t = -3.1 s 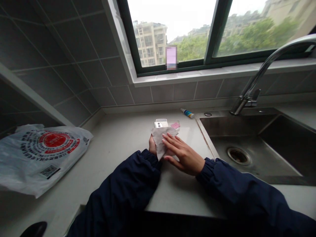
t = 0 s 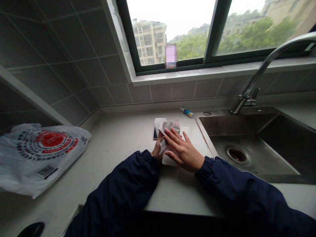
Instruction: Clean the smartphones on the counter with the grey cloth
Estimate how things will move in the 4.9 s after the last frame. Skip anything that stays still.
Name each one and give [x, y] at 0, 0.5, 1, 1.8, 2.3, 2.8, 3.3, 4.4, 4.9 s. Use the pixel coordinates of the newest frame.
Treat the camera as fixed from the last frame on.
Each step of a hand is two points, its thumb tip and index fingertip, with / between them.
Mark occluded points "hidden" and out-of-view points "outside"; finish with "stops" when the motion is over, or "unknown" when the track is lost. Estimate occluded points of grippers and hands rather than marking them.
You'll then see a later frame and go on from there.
white smartphone: [169, 146] [170, 148] [172, 151] [168, 144] [165, 139] [163, 137] [163, 138] [169, 143] [171, 147]
grey cloth: [168, 135] [172, 133] [174, 136] [168, 132] [164, 140] [165, 146] [165, 144] [170, 139] [172, 139]
left hand: [162, 130]/[178, 130] [163, 129]/[177, 127] [166, 130]/[178, 127] [159, 126]/[176, 124] [152, 127]/[172, 127] [151, 127]/[168, 125] [151, 127]/[167, 126] [157, 128]/[176, 128] [162, 129]/[181, 128]
right hand: [166, 151]/[162, 134] [169, 145]/[169, 126] [170, 143]/[169, 125] [170, 145]/[166, 129] [167, 151]/[161, 140] [167, 152]/[162, 149] [166, 153]/[161, 138] [167, 148]/[168, 131] [170, 142]/[172, 126]

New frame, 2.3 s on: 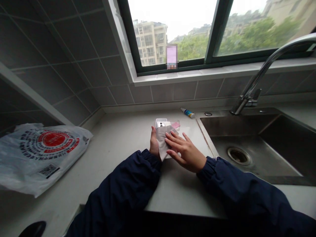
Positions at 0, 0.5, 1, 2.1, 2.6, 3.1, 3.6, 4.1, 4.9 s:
white smartphone: [166, 140] [164, 138] [164, 138] [170, 144] [172, 148] stops
grey cloth: [165, 140] [166, 146] [166, 144] [171, 139] stops
left hand: [153, 127]/[173, 127] [152, 127]/[169, 126] [152, 127]/[168, 126] [158, 129]/[177, 128] [163, 129]/[182, 129] [164, 128]/[180, 128] [165, 129]/[179, 127] stops
right hand: [168, 151]/[162, 140] [168, 152]/[163, 149] [167, 153]/[162, 139] [168, 148]/[169, 131] [171, 142]/[173, 127] [171, 143]/[174, 125] [170, 144]/[173, 126] [170, 144]/[173, 127] [169, 145]/[171, 129]

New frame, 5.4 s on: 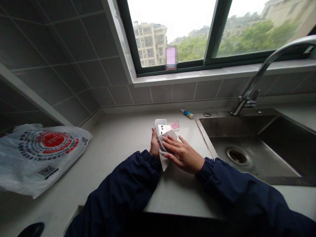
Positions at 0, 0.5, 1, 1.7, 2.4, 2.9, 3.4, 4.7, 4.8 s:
white smartphone: [166, 140] [160, 139] [164, 140] [160, 138] [165, 139] [167, 142] [170, 148] [165, 137] [167, 135]
grey cloth: [166, 147] [165, 149] [166, 149] [166, 146] [167, 147] [170, 140] [172, 135] [175, 152] [175, 154]
left hand: [153, 129]/[172, 130] [146, 129]/[166, 128] [150, 129]/[171, 130] [145, 129]/[165, 128] [151, 128]/[174, 130] [154, 127]/[175, 126] [160, 129]/[181, 134] [162, 128]/[169, 134] [165, 130]/[168, 129]
right hand: [166, 155]/[159, 144] [166, 157]/[159, 152] [165, 159]/[158, 151] [167, 154]/[160, 149] [163, 161]/[156, 150] [169, 147]/[166, 131] [177, 139]/[171, 133] [167, 155]/[167, 143] [169, 153]/[168, 137]

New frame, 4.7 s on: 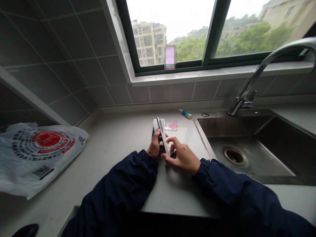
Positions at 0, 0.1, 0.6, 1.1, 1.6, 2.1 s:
white smartphone: [163, 136] [165, 134] [169, 132] [173, 131] stops
grey cloth: [173, 152] [173, 154] [176, 153] [179, 148] stops
left hand: [160, 128]/[167, 134] [163, 129]/[166, 129] [163, 132]/[162, 125] [157, 132]/[157, 127] [162, 135]/[154, 124] [163, 134]/[152, 124]
right hand: [165, 155]/[165, 142] [167, 153]/[166, 137] [172, 140]/[168, 134] [176, 135]/[173, 134] [176, 135]/[173, 133] [175, 142]/[175, 137]

